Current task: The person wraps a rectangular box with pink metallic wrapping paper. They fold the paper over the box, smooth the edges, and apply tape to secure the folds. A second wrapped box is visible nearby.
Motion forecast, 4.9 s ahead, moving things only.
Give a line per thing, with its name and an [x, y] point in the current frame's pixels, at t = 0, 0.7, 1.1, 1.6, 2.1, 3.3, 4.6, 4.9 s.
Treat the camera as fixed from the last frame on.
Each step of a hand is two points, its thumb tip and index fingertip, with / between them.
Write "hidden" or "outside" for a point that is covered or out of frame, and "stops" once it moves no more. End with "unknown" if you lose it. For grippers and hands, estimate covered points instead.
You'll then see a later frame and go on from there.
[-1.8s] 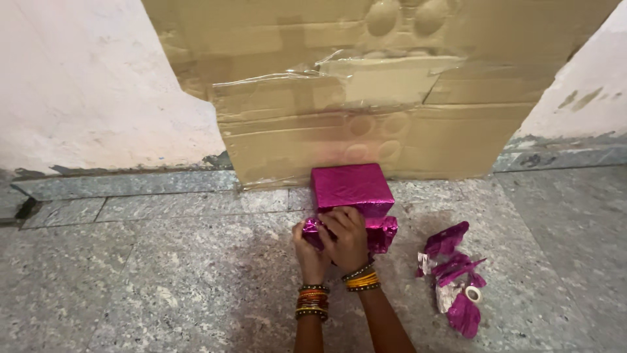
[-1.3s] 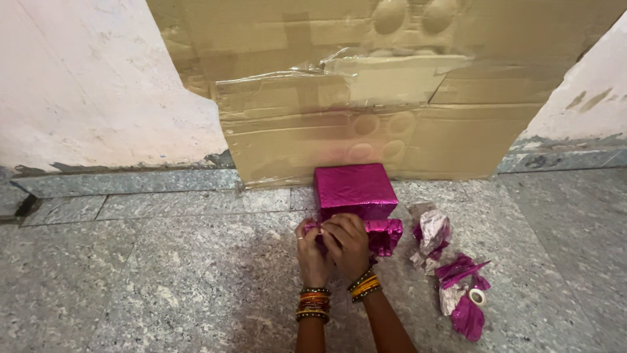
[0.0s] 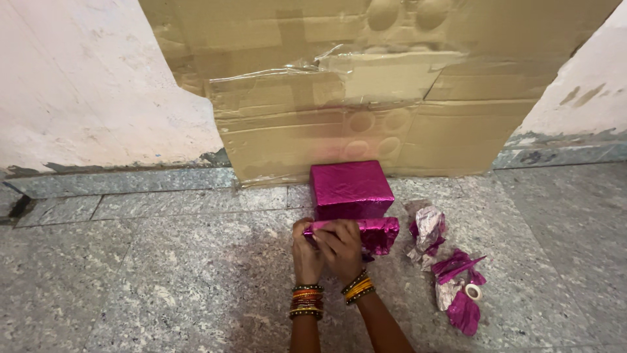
left hand: [320, 231]/[306, 223] [327, 234]/[319, 218] [337, 236]/[319, 220] [335, 235]/[317, 219] [333, 235]/[316, 218] [328, 238]/[316, 219] [339, 233]/[318, 219] [338, 233]/[316, 218]
right hand: [318, 236]/[318, 231] [338, 251]/[333, 239] [350, 236]/[350, 227] [352, 228]/[351, 225] [353, 230]/[352, 226] [323, 236]/[323, 228] [390, 225]/[401, 219] [398, 229]/[409, 222]

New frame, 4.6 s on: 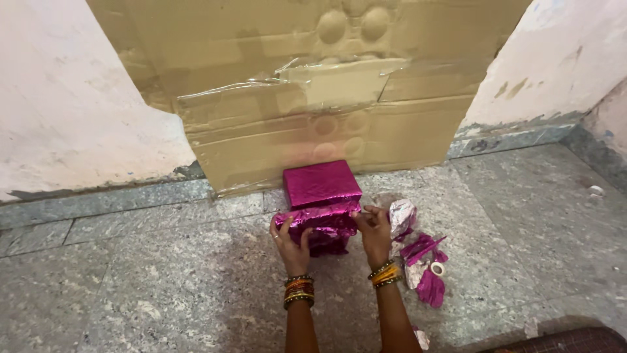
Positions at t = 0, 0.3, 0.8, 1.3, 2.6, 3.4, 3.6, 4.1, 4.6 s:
flat box in pink metallic wrapping paper: [318, 227] [321, 226] [321, 225] [321, 225] [320, 224] [330, 266] [324, 279] [320, 288] [323, 288]
left hand: [310, 226]/[289, 215] [309, 227]/[287, 214] [309, 227]/[286, 215] [309, 227]/[287, 215] [307, 228]/[287, 212] [304, 248]/[279, 228] [303, 260]/[279, 240] [301, 268]/[276, 251] [309, 272]/[320, 259]
right hand: [355, 214]/[365, 208] [362, 217]/[371, 210] [362, 207]/[361, 214] [362, 212]/[362, 216] [350, 220]/[357, 217] [346, 227]/[345, 219] [340, 241]/[343, 233] [336, 248]/[338, 243] [337, 254]/[328, 248]

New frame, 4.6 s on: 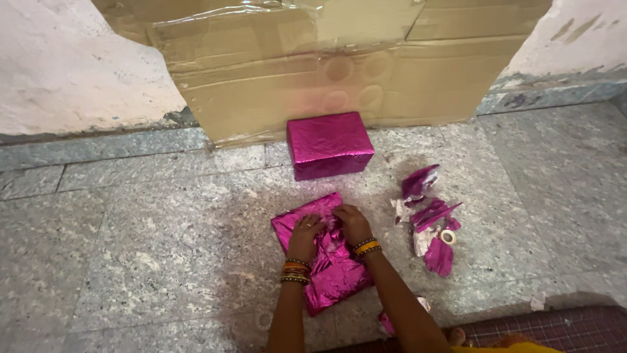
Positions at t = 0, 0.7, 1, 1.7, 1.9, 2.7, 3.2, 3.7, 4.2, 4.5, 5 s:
right hand: [343, 218]/[334, 211] [332, 224]/[333, 216] [333, 222]/[328, 215] [331, 225]/[329, 220] [330, 225]/[330, 221] [331, 225]/[331, 220] [332, 222]/[330, 214] [334, 218]/[332, 210] [330, 216]/[332, 214] stops

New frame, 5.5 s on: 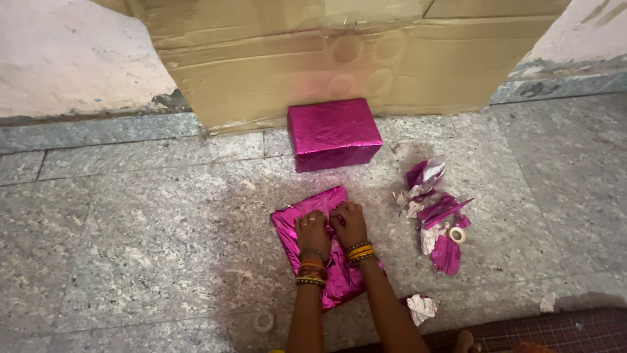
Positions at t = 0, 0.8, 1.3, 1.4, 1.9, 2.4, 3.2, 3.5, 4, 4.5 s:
left hand: [329, 230]/[325, 219] [335, 220]/[329, 214] [338, 221]/[330, 212] stops
right hand: [333, 218]/[333, 215] [351, 205]/[349, 204] [347, 206]/[346, 208] [348, 206]/[346, 207] [347, 208]/[347, 202] [346, 203]/[346, 200] [362, 201]/[362, 202] [349, 204]/[349, 204] stops

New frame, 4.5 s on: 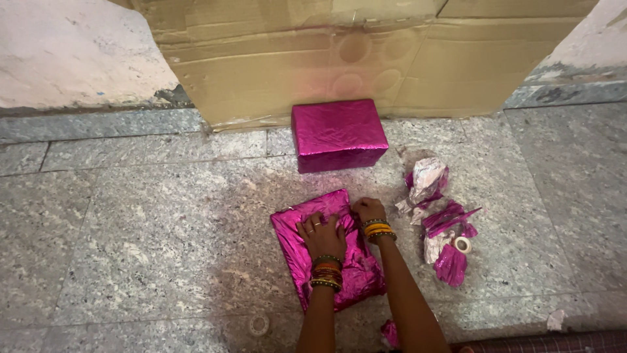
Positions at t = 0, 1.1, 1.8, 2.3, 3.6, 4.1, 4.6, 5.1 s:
left hand: [342, 227]/[335, 218] [352, 213]/[346, 210] [345, 208]/[340, 206] [344, 208]/[340, 207] [349, 214]/[346, 212] [350, 220]/[350, 212] stops
right hand: [354, 205]/[353, 207] [355, 206]/[351, 210] [353, 207]/[351, 210] [356, 203]/[356, 204] [361, 203]/[363, 195] [362, 197]/[367, 186] [353, 202]/[353, 194] [353, 205]/[353, 196]

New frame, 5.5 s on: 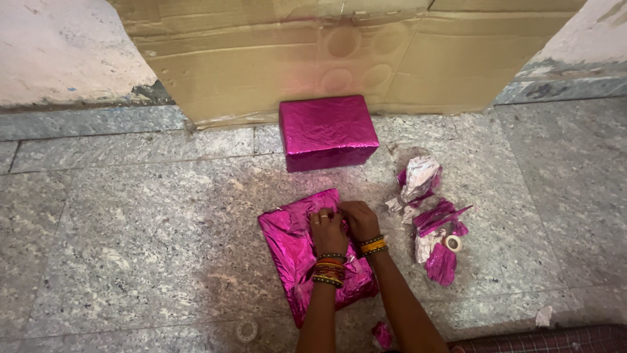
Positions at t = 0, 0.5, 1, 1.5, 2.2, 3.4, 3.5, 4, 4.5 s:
left hand: [340, 222]/[340, 216] [339, 224]/[342, 215] [303, 212]/[306, 205] [318, 232]/[316, 219] [323, 234]/[317, 218] [322, 236]/[318, 217] [322, 237]/[318, 217] [314, 235]/[317, 217] [315, 236]/[317, 218]
right hand: [346, 211]/[342, 204] [349, 211]/[341, 208] [346, 212]/[339, 208] [349, 211]/[340, 205] [328, 232]/[328, 226] [332, 221]/[332, 217] [332, 222]/[331, 217] [334, 229]/[331, 224] [357, 247]/[354, 244]

